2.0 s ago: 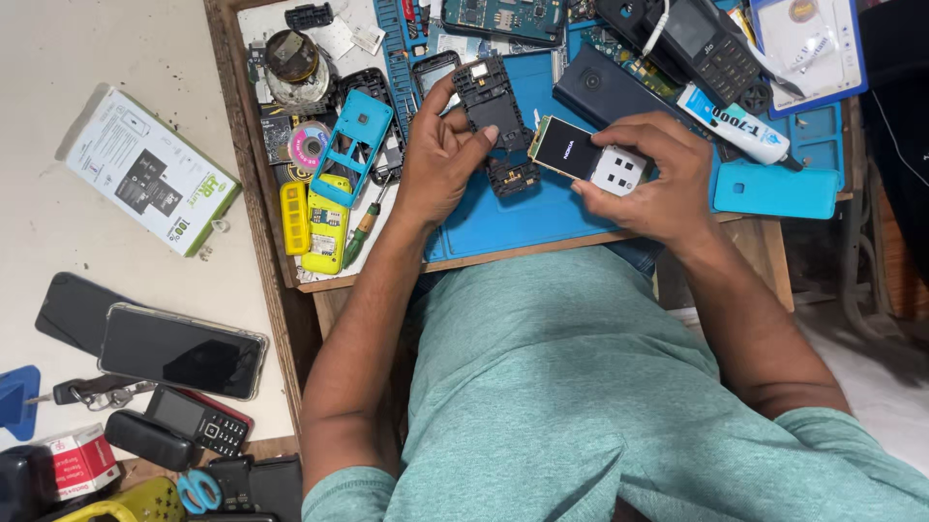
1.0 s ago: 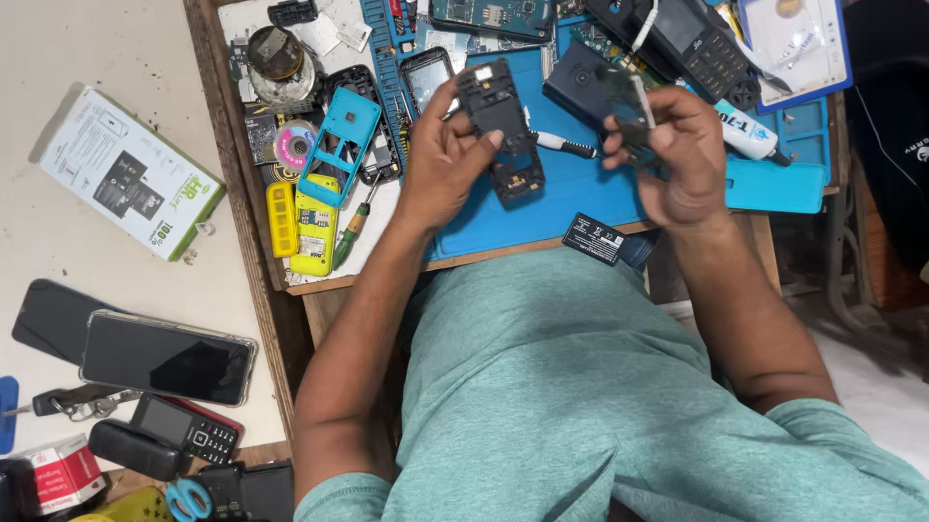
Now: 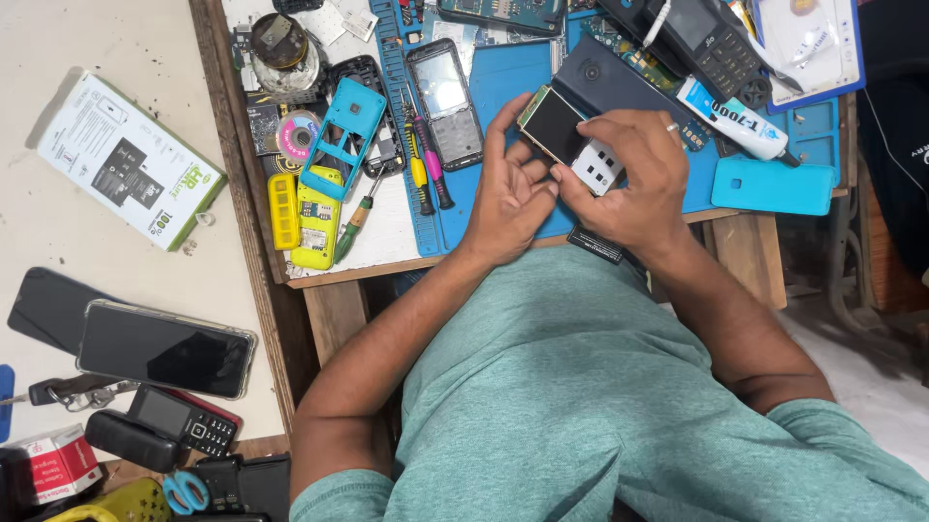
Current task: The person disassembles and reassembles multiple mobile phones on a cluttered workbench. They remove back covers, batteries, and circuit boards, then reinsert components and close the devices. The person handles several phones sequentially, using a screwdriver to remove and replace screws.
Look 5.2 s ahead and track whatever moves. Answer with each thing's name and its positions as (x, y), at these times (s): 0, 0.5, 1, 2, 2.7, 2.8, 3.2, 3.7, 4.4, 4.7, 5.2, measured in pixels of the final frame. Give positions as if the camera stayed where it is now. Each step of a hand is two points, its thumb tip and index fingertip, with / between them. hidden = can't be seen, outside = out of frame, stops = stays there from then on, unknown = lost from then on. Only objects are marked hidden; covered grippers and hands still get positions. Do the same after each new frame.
black phone rear chassis: (540, 154) hidden hidden hidden hidden hidden hidden hidden (540, 181) (548, 174) (548, 168)
phone circuit board with screen: (570, 142) (565, 143) (564, 144) (546, 149) (546, 141) (544, 141) (545, 139) (548, 139) (547, 136) (549, 130) (565, 126)
left hand: (554, 185)/(521, 94) (548, 180)/(516, 96) (550, 175)/(520, 88) (540, 157)/(514, 87) (543, 156)/(506, 79) (549, 166)/(501, 86) (548, 161)/(501, 82) (538, 151)/(511, 87) (544, 174)/(511, 77) (541, 171)/(512, 82) (545, 178)/(520, 89)
right hand: (556, 169)/(587, 129) (551, 171)/(578, 133) (555, 172)/(579, 136) (581, 164)/(583, 124) (583, 163)/(567, 151) (586, 157)/(567, 146) (596, 159)/(573, 120) (606, 176)/(589, 147) (598, 175)/(582, 148) (603, 167)/(587, 139) (613, 154)/(598, 132)

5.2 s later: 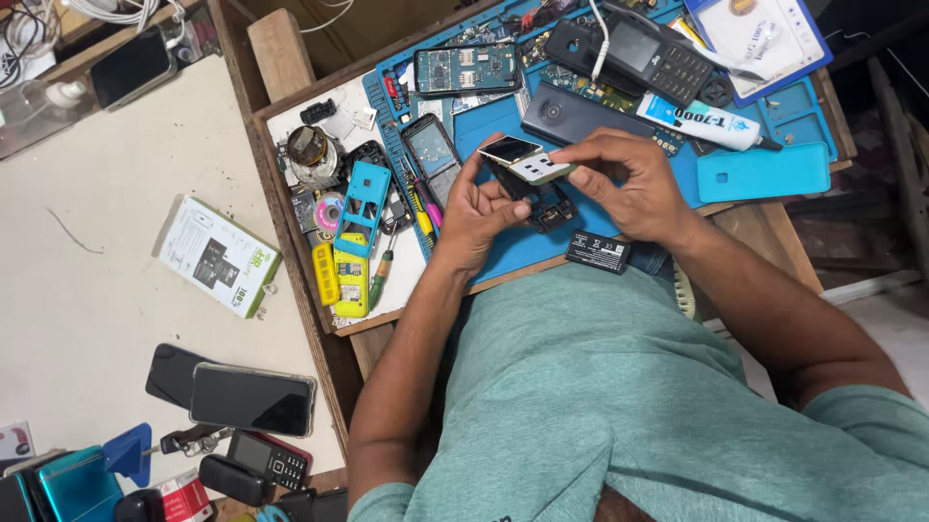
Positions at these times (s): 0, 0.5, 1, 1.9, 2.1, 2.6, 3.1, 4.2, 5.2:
black phone rear chassis: (534, 197) (532, 198) (528, 201) (544, 217) (543, 219) (549, 225) (554, 231) (553, 232) (548, 226)
phone circuit board with screen: (525, 160) (531, 158) (529, 160) (565, 137) (565, 139) (575, 136) (578, 135) (580, 132) (544, 182)
left hand: (528, 206)/(499, 135) (527, 207)/(502, 137) (521, 201)/(499, 135) (534, 217)/(523, 161) (536, 220)/(531, 161) (541, 227)/(535, 168) (545, 233)/(546, 173) (543, 235)/(540, 171) (539, 217)/(527, 148)
right hand: (573, 175)/(558, 159) (576, 172)/(559, 156) (576, 173)/(563, 154) (623, 123)/(613, 104) (610, 126)/(613, 99) (612, 117)/(619, 93) (611, 108)/(620, 88) (608, 111)/(621, 85) (576, 214)/(578, 203)

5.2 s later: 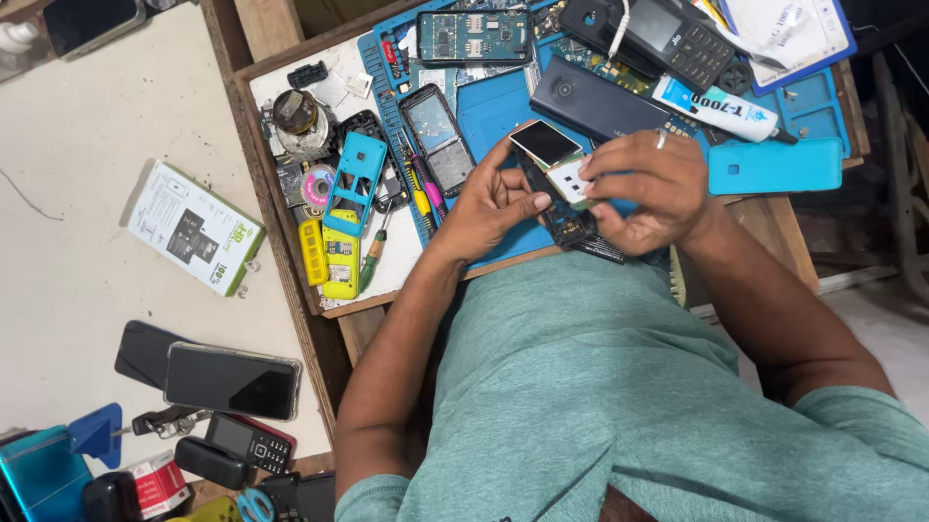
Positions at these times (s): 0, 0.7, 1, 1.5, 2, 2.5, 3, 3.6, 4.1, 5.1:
black phone rear chassis: (556, 209) (516, 166) (502, 159) hidden hidden hidden hidden hidden hidden hidden
phone circuit board with screen: (557, 162) (529, 152) (522, 148) (522, 146) (520, 146) (522, 142) (557, 167) (572, 193) (565, 181) (523, 144)
left hand: (548, 200)/(537, 124) (529, 178)/(488, 99) (522, 178)/(473, 96) (526, 172)/(473, 96) (523, 172)/(472, 103) (532, 173)/(532, 163) (556, 203)/(563, 170) (559, 222)/(578, 176) (549, 195)/(563, 164) (501, 169)/(519, 140)
right hand: (590, 198)/(593, 186) (575, 202)/(571, 191) (562, 207)/(563, 173) (559, 205)/(559, 164) (564, 172)/(554, 136) (561, 179)/(558, 143) (594, 151)/(585, 111) (599, 145)/(593, 140) (602, 131)/(593, 123) (601, 122)/(599, 96)

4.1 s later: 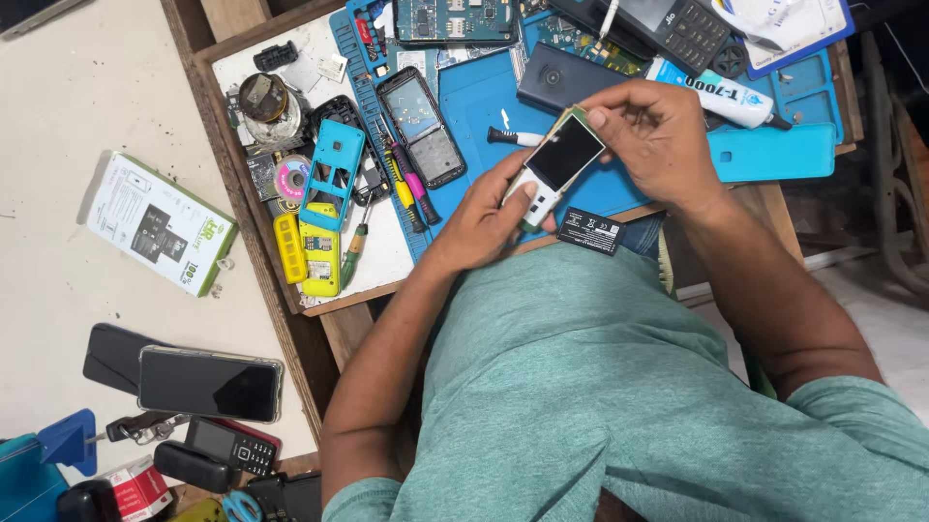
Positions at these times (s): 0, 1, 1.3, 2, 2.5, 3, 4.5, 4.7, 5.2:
phone circuit board with screen: (553, 168) (509, 129) (363, 83) (333, 77) (383, 76) (343, 94) hidden hidden hidden
black phone front housing with keypad: (421, 128) (421, 128) (421, 128) (441, 128) (547, 31) (588, 37) (497, 130) stops
left hand: (537, 183)/(551, 149) (487, 156)/(505, 124) (351, 96)/(370, 69) (329, 99)/(346, 74) (381, 99)/(397, 73) (347, 119)/(345, 87) (506, 162)/(479, 108) (504, 162)/(480, 110) (507, 165)/(491, 111)
right hand: (591, 115)/(581, 106) (590, 105)/(588, 77) (470, 206)/(459, 159) (505, 160)/(510, 151) (568, 60)/(572, 53) (660, 35)/outside (518, 209)/(518, 70) (510, 214)/(507, 86) (525, 217)/(517, 103)

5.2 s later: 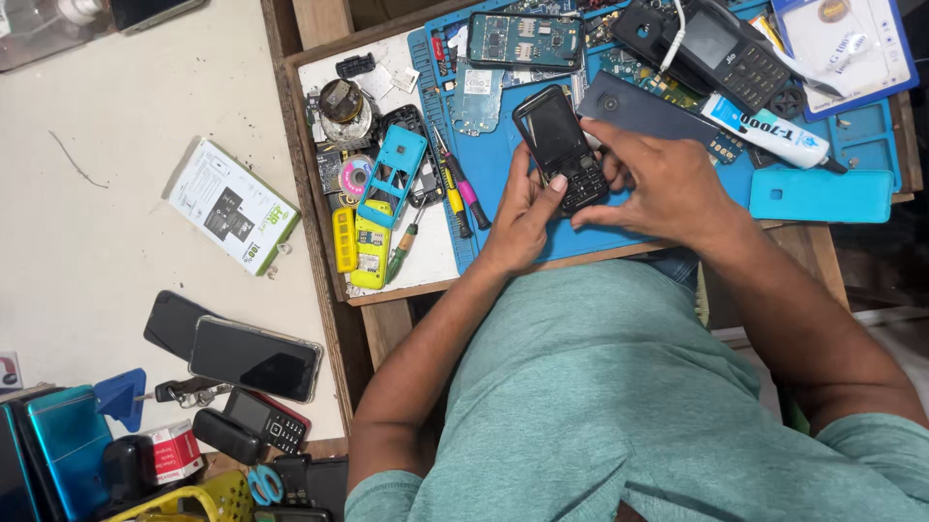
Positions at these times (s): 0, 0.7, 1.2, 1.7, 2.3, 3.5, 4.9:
black phone front housing with keypad: (560, 149) (584, 167) (579, 164) (566, 180) (553, 193) (543, 188) (575, 187)
left hand: (561, 180)/(550, 128) (575, 193)/(577, 143) (570, 186)/(570, 133) (541, 189)/(582, 157) (547, 181)/(586, 152) (577, 192)/(597, 198) (581, 216)/(605, 195)
right hand: (574, 231)/(581, 121) (589, 243)/(574, 120) (574, 235)/(575, 120) (570, 259)/(596, 98) (548, 257)/(574, 113) (566, 273)/(558, 131) (601, 201)/(586, 179)

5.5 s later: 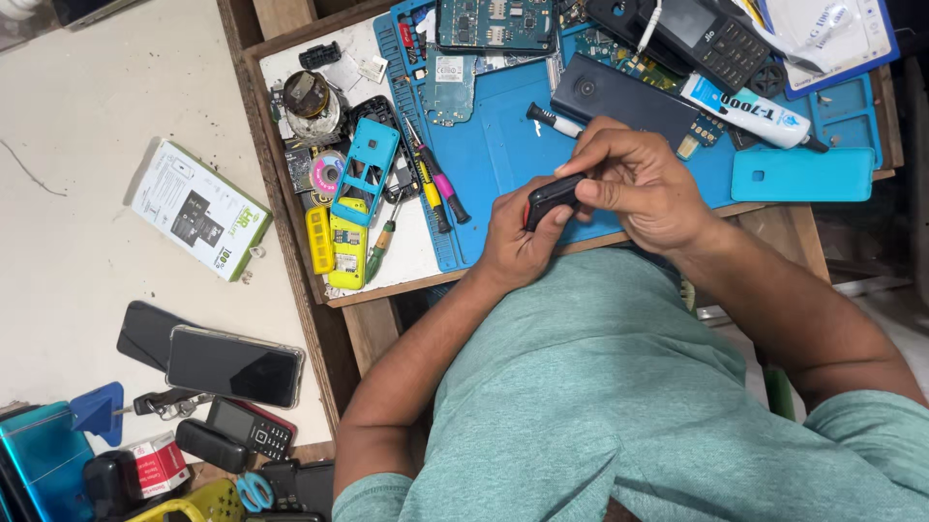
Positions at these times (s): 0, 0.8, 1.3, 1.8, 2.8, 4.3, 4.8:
black phone rear chassis: (555, 204) (541, 209) (539, 214) (553, 218) (503, 176) (501, 183) (514, 182)
left hand: (570, 208)/(583, 189) (529, 166)/(576, 185) (537, 168)/(567, 167) (556, 181)/(568, 176) (455, 152)/(486, 112) (441, 165)/(477, 115) (455, 165)/(496, 117)
right hand: (582, 183)/(567, 175) (576, 159)/(552, 143) (571, 175)/(555, 148) (576, 167)/(581, 171) (539, 244)/(525, 203) (533, 208)/(538, 178) (543, 195)/(553, 183)

